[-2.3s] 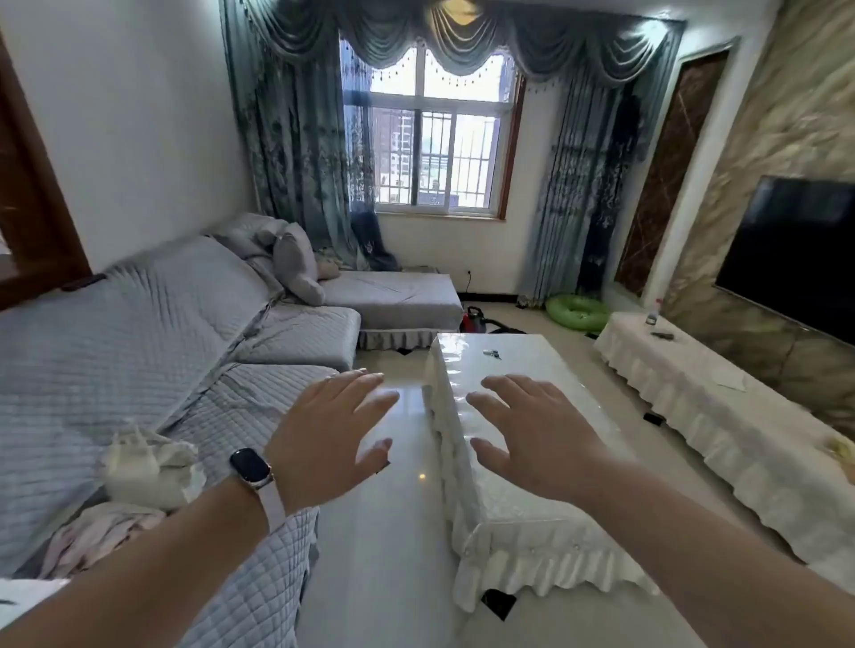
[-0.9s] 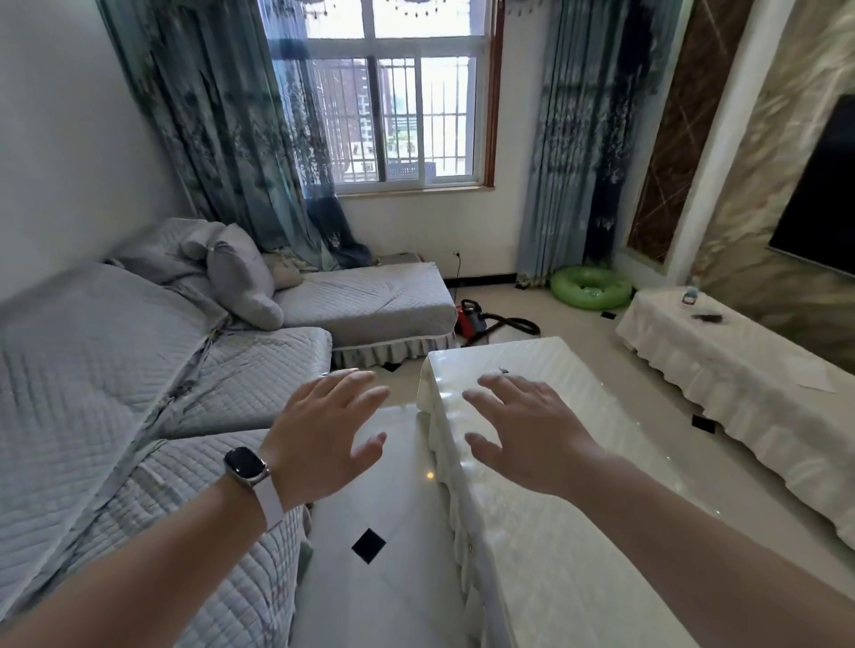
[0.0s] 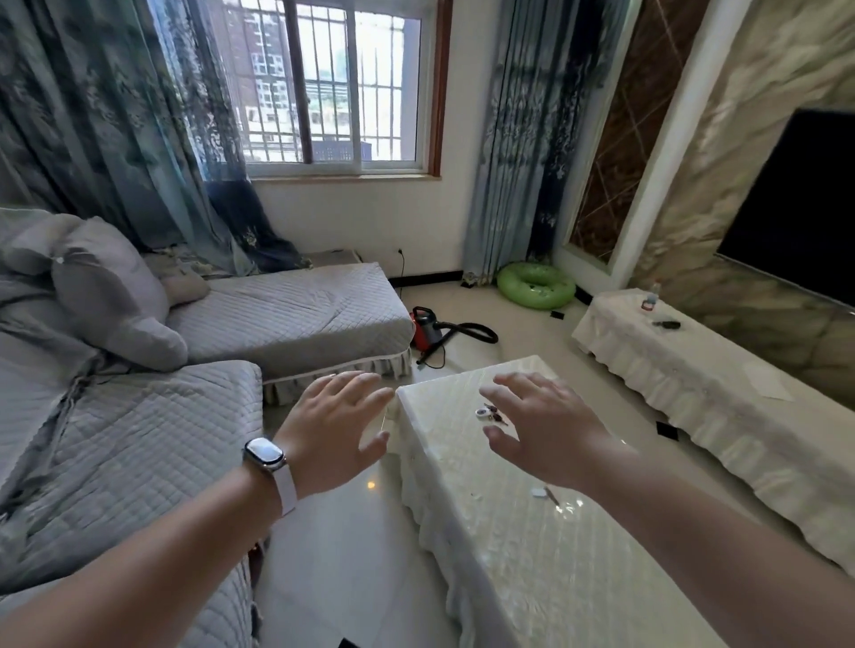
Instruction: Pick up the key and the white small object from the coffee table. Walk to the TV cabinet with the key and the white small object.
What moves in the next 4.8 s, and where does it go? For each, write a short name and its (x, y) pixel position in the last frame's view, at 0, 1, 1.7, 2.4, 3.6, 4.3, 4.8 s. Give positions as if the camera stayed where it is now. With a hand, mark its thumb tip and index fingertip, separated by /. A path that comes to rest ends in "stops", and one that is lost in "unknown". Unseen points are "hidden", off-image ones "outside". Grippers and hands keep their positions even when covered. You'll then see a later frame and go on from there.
black-headed key with keyring: (489, 413) (489, 413) (489, 413) (489, 413) (495, 418) (503, 413) (540, 361)
small white tag with metal piece: (542, 493) (542, 493) (542, 493) (542, 493) (540, 496) (536, 456) (563, 350)
left hand: (384, 438)/(385, 397) (470, 307)/(475, 291) (521, 323)/(531, 316) (505, 379)/(509, 380) (492, 419)/(493, 416) (498, 416)/(501, 415) (535, 369)/(539, 365)
right hand: (491, 431)/(490, 395) (509, 323)/(514, 308) (542, 329)/(553, 331) (534, 404)/(545, 411) (537, 493)/(543, 498) (532, 455)/(533, 455) (564, 350)/(562, 351)

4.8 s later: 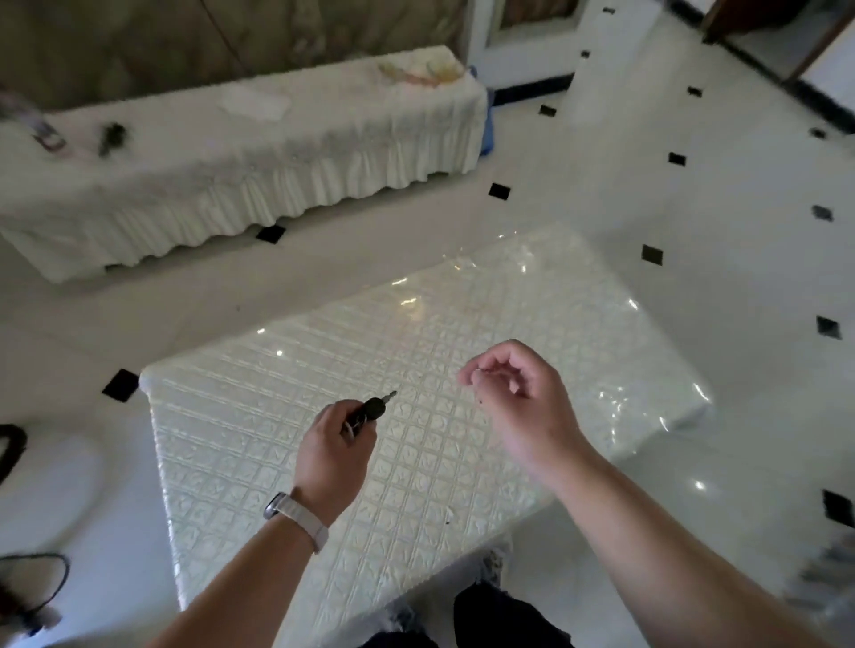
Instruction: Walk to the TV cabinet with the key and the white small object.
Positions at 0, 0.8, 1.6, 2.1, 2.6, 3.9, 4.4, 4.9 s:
black-headed key with keyring: (366, 412) outside outside outside outside outside outside outside
small white tag with metal piece: (481, 379) outside outside outside outside outside outside outside
left hand: (370, 423)/(371, 414) outside outside outside outside outside outside outside
right hand: (472, 376)/(472, 380) outside outside outside outside outside outside outside

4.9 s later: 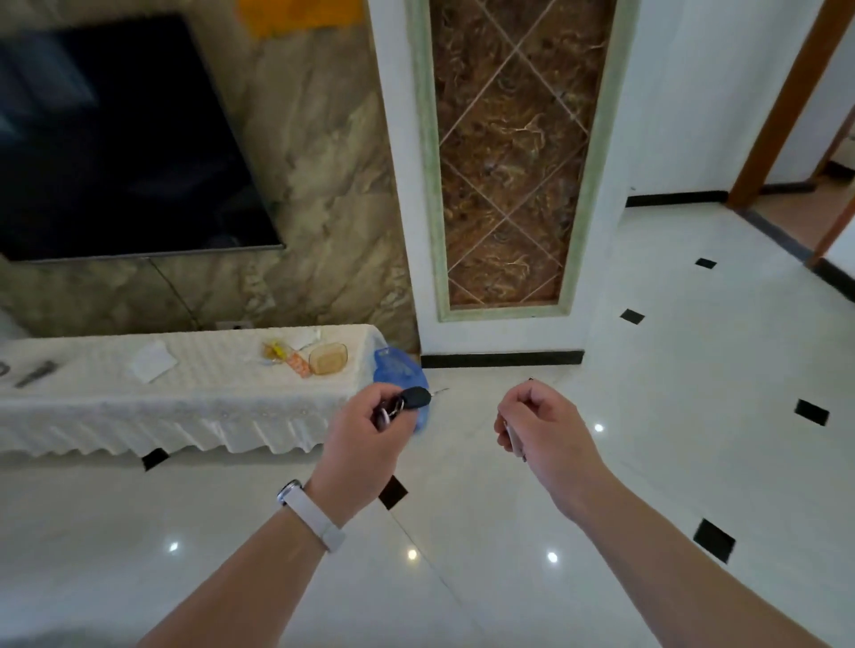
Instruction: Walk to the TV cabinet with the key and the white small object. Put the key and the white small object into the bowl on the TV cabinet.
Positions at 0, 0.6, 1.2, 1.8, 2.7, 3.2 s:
black-headed key with keyring: (407, 399) (323, 323) (239, 264) (256, 246) (300, 324) (318, 359)
small white tag with metal piece: (514, 440) (411, 321) (303, 265) (300, 239) (325, 327) (334, 358)
left hand: (414, 409)/(416, 396) (327, 328)/(325, 322) (243, 267)/(240, 262) (258, 250)/(256, 246) (302, 326)/(302, 324) (317, 361)/(317, 359)
right hand: (505, 407)/(500, 417) (403, 308)/(397, 310) (299, 253)/(292, 254) (295, 231)/(292, 232) (323, 303)/(322, 303) (333, 356)/(333, 355)

